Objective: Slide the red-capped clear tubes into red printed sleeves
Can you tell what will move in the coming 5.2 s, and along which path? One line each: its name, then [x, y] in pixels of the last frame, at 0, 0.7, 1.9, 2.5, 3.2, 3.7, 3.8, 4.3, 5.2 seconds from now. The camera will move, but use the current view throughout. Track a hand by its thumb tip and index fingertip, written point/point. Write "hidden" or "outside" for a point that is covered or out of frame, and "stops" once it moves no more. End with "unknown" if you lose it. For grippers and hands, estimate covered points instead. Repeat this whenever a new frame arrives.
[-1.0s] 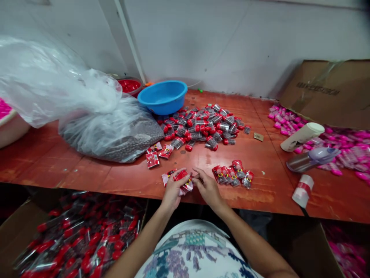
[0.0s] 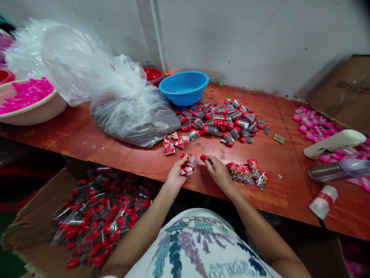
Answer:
stack of red printed sleeves: [187, 164] [194, 166] [197, 164] [197, 164] [198, 161] [198, 163] [200, 165] [203, 169] [207, 166]
red-capped clear tube: [207, 161] [211, 168] [213, 172] [215, 171] [213, 168] [211, 168] [213, 167] [213, 170] hidden
red printed sleeve: hidden [200, 165] [202, 164] [206, 163] [205, 159] [205, 160] [206, 161] [208, 166] hidden
left hand: [188, 156]/[189, 156] [200, 159]/[196, 159] [209, 167]/[202, 157] [212, 171]/[205, 161] [213, 165]/[207, 162] [214, 170]/[207, 162] [215, 172]/[209, 164] [216, 173]/[211, 168] [214, 165]/[211, 161]
right hand: [206, 163]/[204, 159] [213, 170]/[209, 164] [214, 175]/[213, 169] [217, 174]/[217, 169] [217, 177]/[217, 165] [215, 177]/[215, 167] [216, 177]/[217, 167] [216, 179]/[215, 170] [215, 169]/[213, 157]

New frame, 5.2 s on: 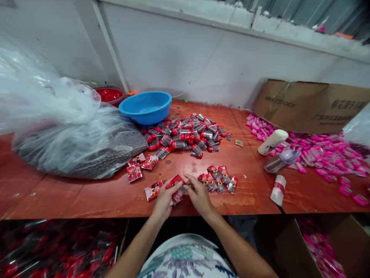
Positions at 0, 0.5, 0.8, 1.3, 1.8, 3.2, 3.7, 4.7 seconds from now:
stack of red printed sleeves: [176, 188] [162, 186] [160, 188] [163, 188] [163, 189] [157, 191] [156, 189] [159, 187]
red-capped clear tube: [198, 152] [198, 150] [185, 167] [180, 182] [182, 182] [179, 188] [177, 191] [180, 192]
left hand: [183, 184]/[180, 180] [167, 179]/[164, 179] [165, 179]/[163, 180] [169, 178]/[166, 180] [169, 178]/[166, 180] [165, 182]/[163, 182] [165, 182]/[163, 181] [176, 191]/[169, 172]
right hand: [185, 188]/[182, 176] [196, 152]/[195, 149] [187, 170]/[186, 164] [182, 189]/[183, 177] [185, 188]/[188, 175] [184, 193]/[187, 181] [182, 196]/[184, 182] [184, 197]/[183, 188]

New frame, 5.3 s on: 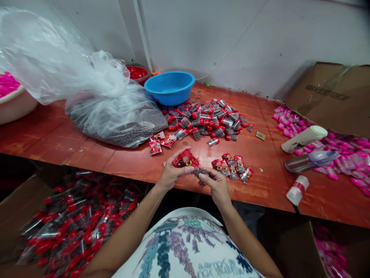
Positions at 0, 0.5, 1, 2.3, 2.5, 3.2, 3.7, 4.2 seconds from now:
stack of red printed sleeves: [179, 161] [180, 160] [181, 160] [184, 164] [183, 163] [191, 171] [185, 163] [177, 162]
red-capped clear tube: [198, 168] [198, 167] [197, 166] [199, 167] [196, 165] [237, 163] hidden hidden
red printed sleeve: [188, 158] [187, 158] [189, 158] [191, 161] [190, 160] [231, 159] hidden hidden
red-capped clear tube: [213, 142] [213, 142] [213, 142] [213, 142] [213, 142] [213, 142] [213, 142] [199, 147]
left hand: [195, 168]/[190, 149] [196, 165]/[189, 155] [197, 169]/[192, 153] [198, 168]/[192, 163] [198, 168]/[191, 162] [197, 166]/[194, 159] [192, 161]/[188, 156] [183, 158]/[180, 157]
right hand: [200, 175]/[199, 169] [199, 174]/[198, 166] [200, 175]/[199, 168] [199, 174]/[202, 167] [199, 176]/[202, 162] [233, 164]/[237, 159] [195, 163]/[190, 154] [197, 152]/[197, 150]

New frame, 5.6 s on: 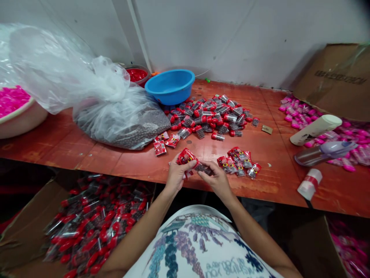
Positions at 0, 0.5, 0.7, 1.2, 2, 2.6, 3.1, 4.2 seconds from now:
stack of red printed sleeves: [183, 159] [183, 160] [184, 159] [185, 160] [186, 160] [186, 158] [189, 161] [192, 166]
red printed sleeve: [190, 157] [192, 157] [192, 157] [193, 157] [196, 155] [196, 154] [198, 158] hidden
left hand: [196, 162]/[190, 157] [199, 165]/[193, 154] [199, 163]/[192, 155] [200, 166]/[194, 153] [201, 164]/[195, 156] [203, 163]/[196, 156] [204, 164]/[198, 156] [197, 159]/[191, 155]
right hand: [200, 173]/[199, 162] [201, 173]/[200, 165] [204, 172]/[202, 164] [204, 171]/[203, 164] [206, 169]/[206, 161] [205, 172]/[206, 160] [205, 172]/[204, 162] [205, 159]/[200, 152]

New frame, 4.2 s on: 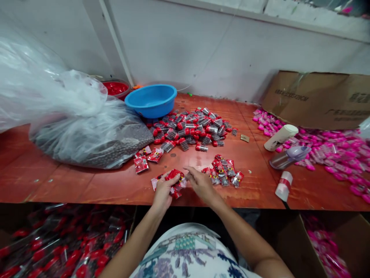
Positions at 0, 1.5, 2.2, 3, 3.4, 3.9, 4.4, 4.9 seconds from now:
stack of red printed sleeves: [176, 182] [163, 178] [165, 177] [168, 180] [165, 179] [166, 177] [169, 178] [175, 178]
red-capped clear tube: [202, 148] [179, 182] [181, 183] [179, 181] [183, 176] [178, 180] [181, 179] [188, 180]
red printed sleeve: hidden [172, 175] [170, 170] [174, 170] [180, 163] [175, 168] [178, 171] [182, 173]
left hand: [181, 175]/[175, 170] [168, 168]/[164, 169] [176, 174]/[171, 169] [183, 178]/[177, 171] [179, 177]/[174, 170] [181, 177]/[176, 170] [184, 178]/[179, 175] [191, 179]/[186, 178]
right hand: [189, 174]/[184, 166] [181, 188]/[181, 174] [186, 187]/[184, 175] [187, 185]/[187, 178] [191, 180]/[192, 174] [187, 185]/[188, 179] [189, 184]/[191, 173] [192, 186]/[190, 178]

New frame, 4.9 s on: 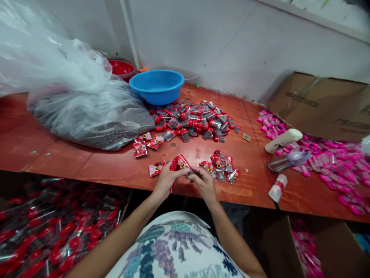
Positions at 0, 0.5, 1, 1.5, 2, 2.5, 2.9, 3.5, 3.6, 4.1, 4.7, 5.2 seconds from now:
stack of red printed sleeves: [175, 166] [180, 169] [183, 172] [177, 173] [162, 165] [157, 166] [163, 167] [167, 168] [167, 169] [167, 164] stops
red-capped clear tube: [187, 169] [190, 172] [194, 173] [207, 164] hidden hidden hidden hidden hidden hidden hidden hidden
red printed sleeve: [182, 162] [187, 165] [190, 167] [204, 163] hidden hidden hidden hidden hidden hidden hidden hidden
red-capped clear tube: [185, 135] [185, 135] [185, 135] [185, 135] [185, 135] [181, 145] [182, 164] [183, 168] [182, 169] [185, 170] stops
left hand: [190, 170]/[185, 167] [196, 175]/[191, 168] [198, 176]/[191, 174] [182, 168]/[182, 160] [168, 161]/[166, 160] [162, 159]/[161, 158] [167, 157]/[165, 157] [174, 160]/[169, 160] [175, 160]/[170, 160] [180, 164]/[175, 162] [185, 168]/[178, 161] [187, 169]/[180, 165]
right hand: [190, 176]/[189, 169] [193, 180]/[193, 169] [196, 179]/[196, 174] [201, 170]/[201, 166] [178, 155]/[174, 150] [180, 150]/[182, 143] [182, 169]/[183, 164] [182, 173]/[183, 167] [181, 174]/[182, 168] [183, 175]/[183, 167] [185, 174]/[185, 166] [185, 174]/[186, 165]

